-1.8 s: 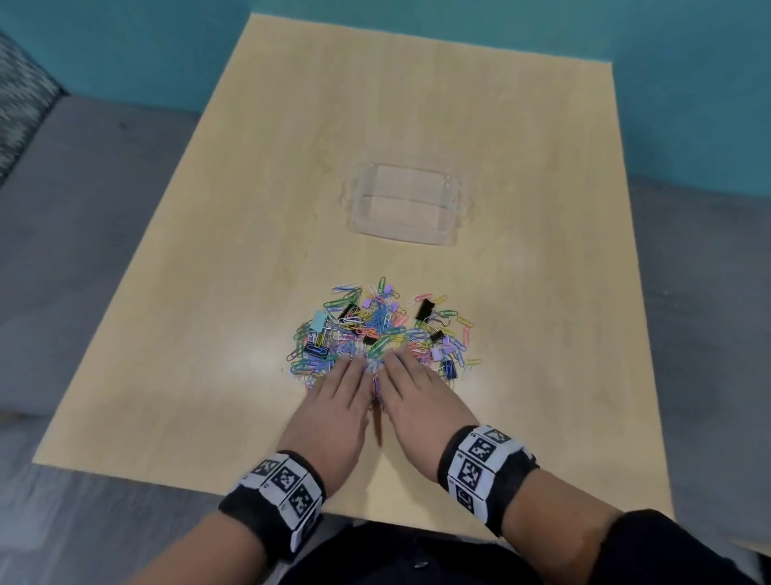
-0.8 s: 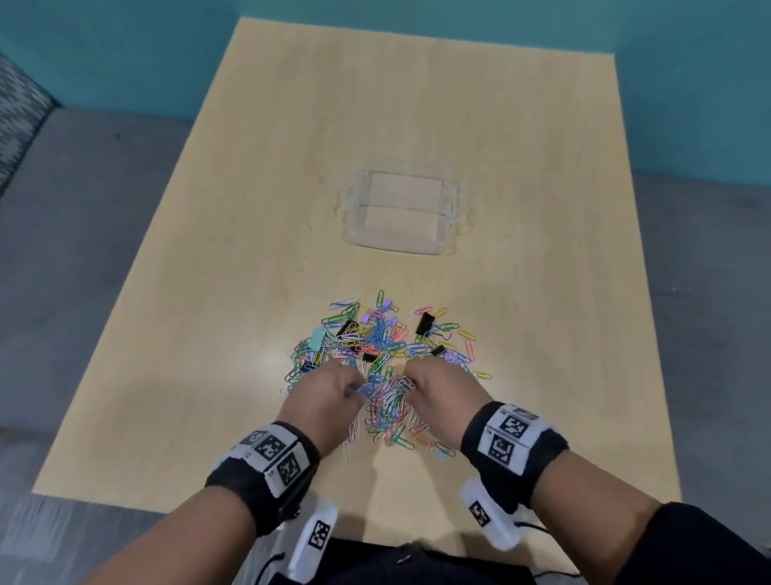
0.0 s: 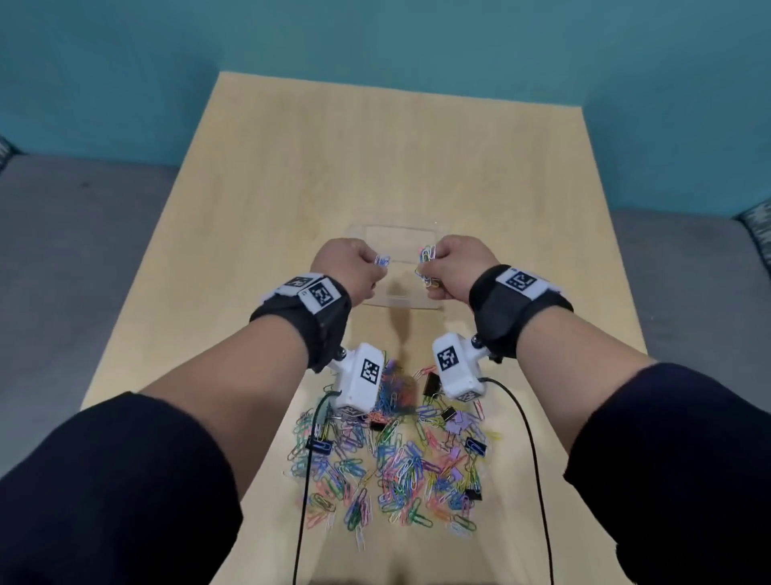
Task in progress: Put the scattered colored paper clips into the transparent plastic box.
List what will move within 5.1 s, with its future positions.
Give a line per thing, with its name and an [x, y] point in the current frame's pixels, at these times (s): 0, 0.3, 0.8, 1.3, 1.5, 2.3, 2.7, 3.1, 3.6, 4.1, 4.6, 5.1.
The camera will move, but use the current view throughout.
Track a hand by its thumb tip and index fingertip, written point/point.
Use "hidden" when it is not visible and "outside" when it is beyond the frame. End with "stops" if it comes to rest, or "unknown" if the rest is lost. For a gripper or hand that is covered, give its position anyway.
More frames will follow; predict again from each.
bunch of colored paper clips: hidden hidden hidden hidden hidden [346, 441] [361, 302] hidden hidden hidden hidden hidden
bunch of colored paper clips: hidden hidden hidden hidden hidden [436, 444] [428, 301] hidden hidden hidden hidden hidden
left hand: [384, 268]/[382, 268] [359, 307]/[359, 295] [357, 517]/[349, 531] [370, 519]/[373, 459] [353, 517]/[369, 481] [351, 456]/[345, 445] [358, 310]/[358, 307] [352, 290]/[359, 267] [370, 519]/[375, 515] [383, 529]/[373, 455] [340, 500]/[359, 492] [358, 478]/[356, 477]
right hand: [421, 270]/[433, 263] [448, 295]/[449, 295] [434, 517]/[445, 524] [411, 519]/[399, 452] [434, 513]/[411, 474] [437, 462]/[436, 452] [425, 308]/[434, 297] [437, 275]/[435, 266] [405, 520]/[406, 523] [394, 515]/[395, 449] [448, 490]/[415, 465] [441, 469]/[433, 469]

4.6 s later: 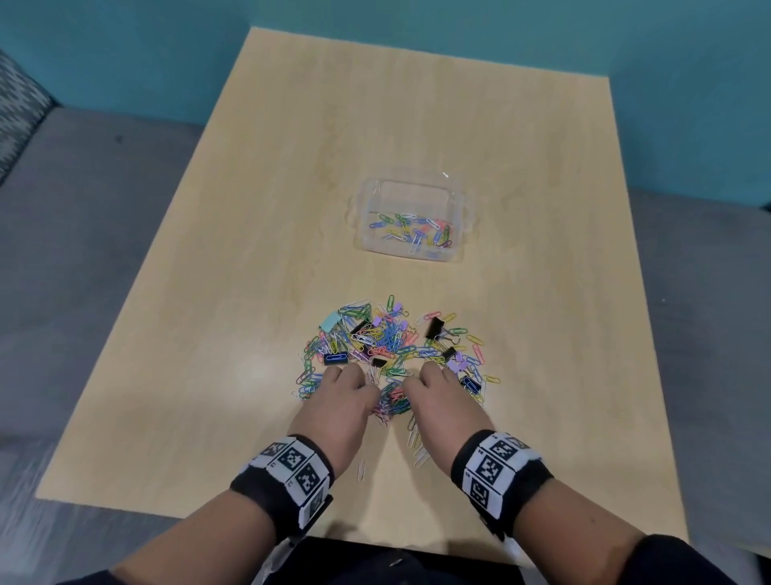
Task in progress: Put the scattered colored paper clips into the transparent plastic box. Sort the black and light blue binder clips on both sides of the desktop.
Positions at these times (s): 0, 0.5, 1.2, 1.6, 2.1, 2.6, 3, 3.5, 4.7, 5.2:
bunch of colored paper clips: hidden [358, 389] [401, 211] hidden hidden hidden hidden hidden hidden hidden
bunch of colored paper clips: hidden [428, 388] [431, 214] hidden hidden hidden hidden hidden hidden hidden
left hand: [342, 422]/[360, 415] [360, 400]/[358, 397] [396, 210]/[397, 203] [361, 338]/[355, 344] [368, 418]/[366, 415] [363, 425]/[367, 379] [327, 425]/[352, 407] [353, 387]/[353, 375] [344, 277]/[352, 264] [316, 469]/[325, 430]
right hand: [442, 419]/[413, 396] [437, 400]/[429, 398] [435, 206]/[435, 201] [446, 343]/[442, 347] [395, 413]/[394, 418] [406, 421]/[398, 371] [437, 409]/[406, 385] [425, 395]/[426, 387] [468, 286]/[457, 276] [496, 382]/[472, 340]

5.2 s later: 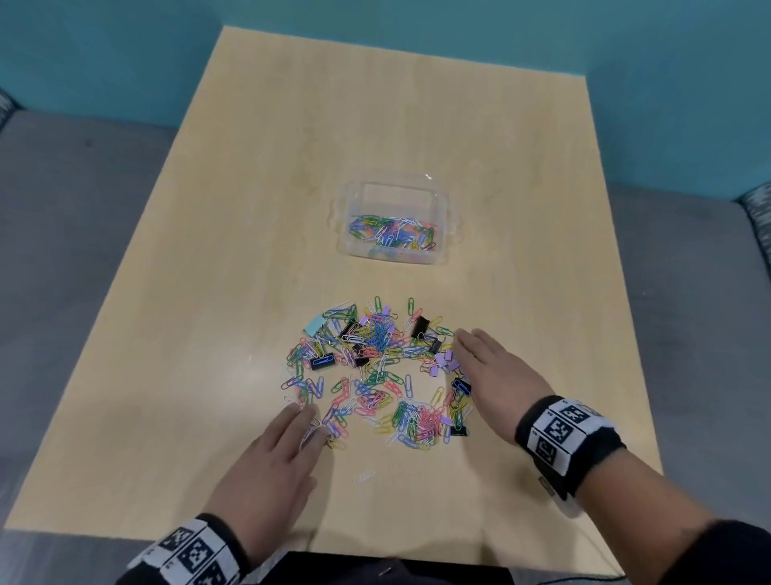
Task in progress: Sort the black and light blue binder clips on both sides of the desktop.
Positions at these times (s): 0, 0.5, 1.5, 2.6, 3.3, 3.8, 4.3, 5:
small black binder clip: [458, 431] [458, 431] [440, 430] hidden [451, 438] [463, 442] [481, 458] [485, 445]
left hand: [304, 483]/[313, 441] [318, 480]/[329, 434] [347, 511]/[355, 466] [334, 453]/[320, 409] [327, 469]/[323, 419] [330, 458]/[320, 422] [320, 464]/[321, 419] [320, 466]/[320, 420]
right hand: [485, 385]/[459, 342] [502, 417]/[473, 375] [417, 495]/[392, 459] [418, 463]/[406, 413] [475, 506]/[455, 461] [502, 517]/[475, 477] [497, 506]/[476, 468] [496, 488]/[479, 452]

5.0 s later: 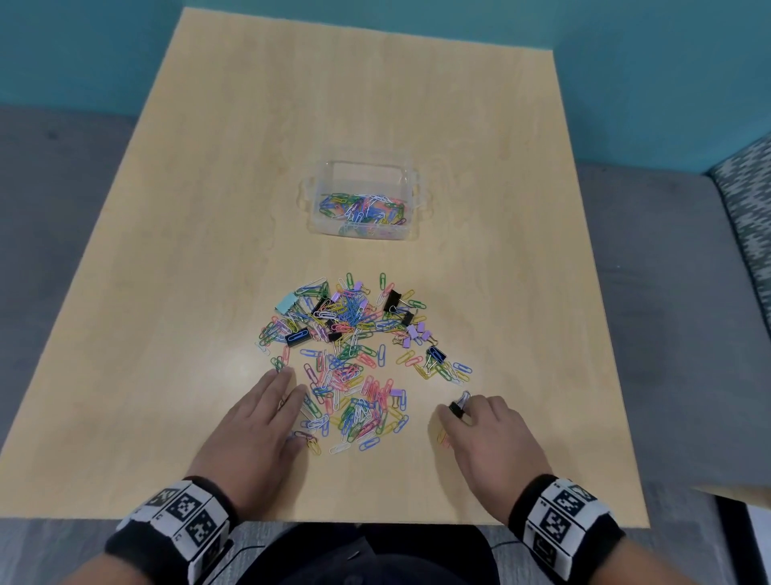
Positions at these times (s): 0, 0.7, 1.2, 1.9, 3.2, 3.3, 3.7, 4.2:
small black binder clip: [457, 410] [482, 403] [499, 399] stops
small purple binder clip: [398, 394] [398, 394] [398, 394] [395, 393] [513, 357] stops
left hand: [296, 439]/[296, 396] [300, 437]/[297, 399] [300, 444]/[301, 402] [300, 439]/[300, 399] [290, 441]/[298, 402] [299, 433]/[304, 391] [323, 428]/[321, 388] [331, 432]/[330, 391]
right hand: [469, 451]/[452, 417] [422, 399]/[428, 389] [445, 424]/[417, 399] [408, 397]/[398, 392] [440, 432]/[434, 395] [421, 442]/[410, 407] [400, 445]/[391, 399] [377, 445]/[365, 402]

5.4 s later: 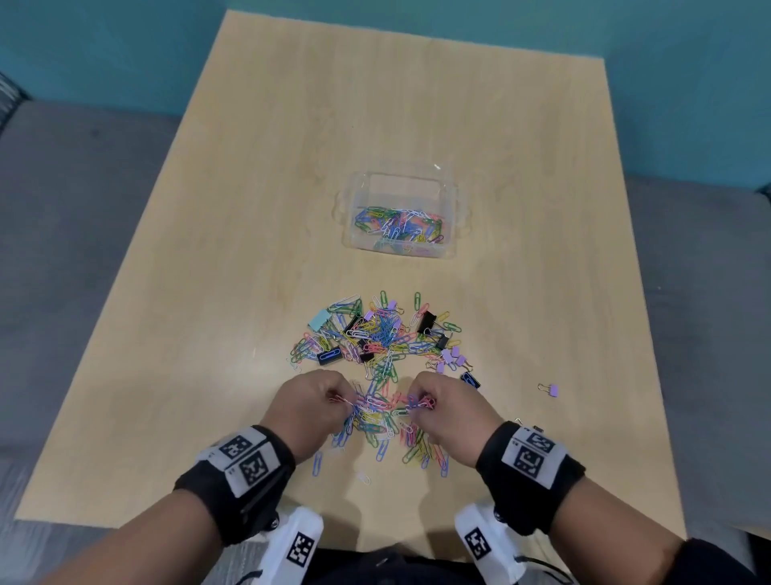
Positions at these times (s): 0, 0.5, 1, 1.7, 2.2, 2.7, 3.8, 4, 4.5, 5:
bunch of colored paper clips: [347, 402] [367, 215] hidden hidden hidden hidden hidden hidden hidden hidden
bunch of colored paper clips: [423, 403] [429, 221] hidden hidden hidden hidden hidden hidden hidden hidden
left hand: [342, 410]/[351, 408] [362, 231]/[365, 224] [338, 329]/[336, 332] [329, 428]/[328, 413] [363, 436]/[369, 395] [349, 394]/[353, 401] [362, 201]/[366, 185] [331, 267]/[338, 250] [314, 390]/[327, 367] [308, 421]/[321, 397]
right hand: [418, 410]/[413, 409] [426, 241]/[432, 229] [440, 350]/[440, 351] [440, 439]/[430, 423] [390, 436]/[385, 396] [425, 406]/[412, 403] [441, 200]/[441, 188] [425, 287]/[426, 277] [371, 300]/[385, 266] [461, 342]/[478, 305]

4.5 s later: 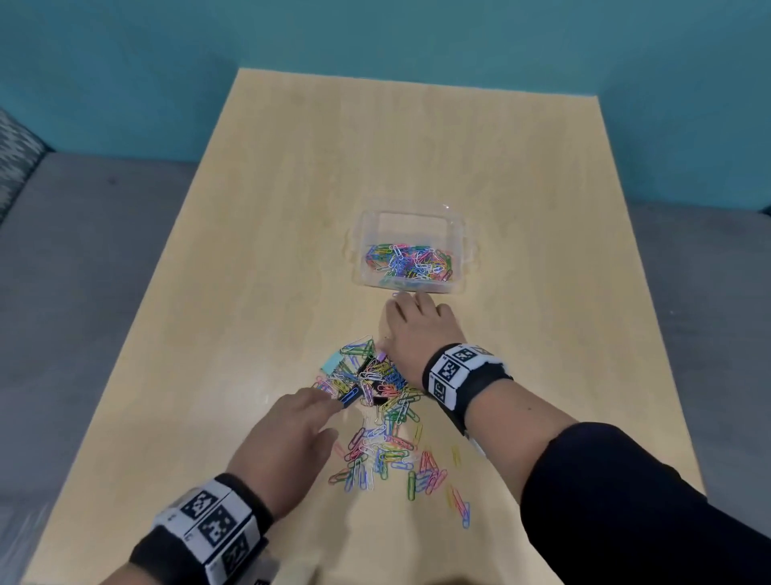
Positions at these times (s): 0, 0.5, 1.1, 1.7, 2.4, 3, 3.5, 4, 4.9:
black binder clip with blue handles: [486, 425] [486, 425] [486, 425] [470, 437] [524, 423] [531, 441] [514, 419] [518, 429] [478, 438]
light blue binder clip: [331, 363] [331, 363] [331, 363] [331, 363] hidden hidden [332, 375] [279, 382] [270, 396]
left hand: [329, 439]/[341, 413] [323, 472]/[336, 445] [333, 488]/[349, 458] [325, 493]/[340, 463] [336, 352]/[320, 351] [325, 365]/[328, 357] [323, 381]/[325, 369] [285, 379]/[286, 377] [360, 418]/[362, 399]
right hand: [383, 341]/[396, 305] [477, 384]/[491, 342] [496, 481]/[486, 441] [468, 434]/[469, 427] [502, 426]/[502, 428] [524, 415]/[519, 423] [515, 419]/[503, 404] [510, 433]/[521, 424] [502, 439]/[485, 420]

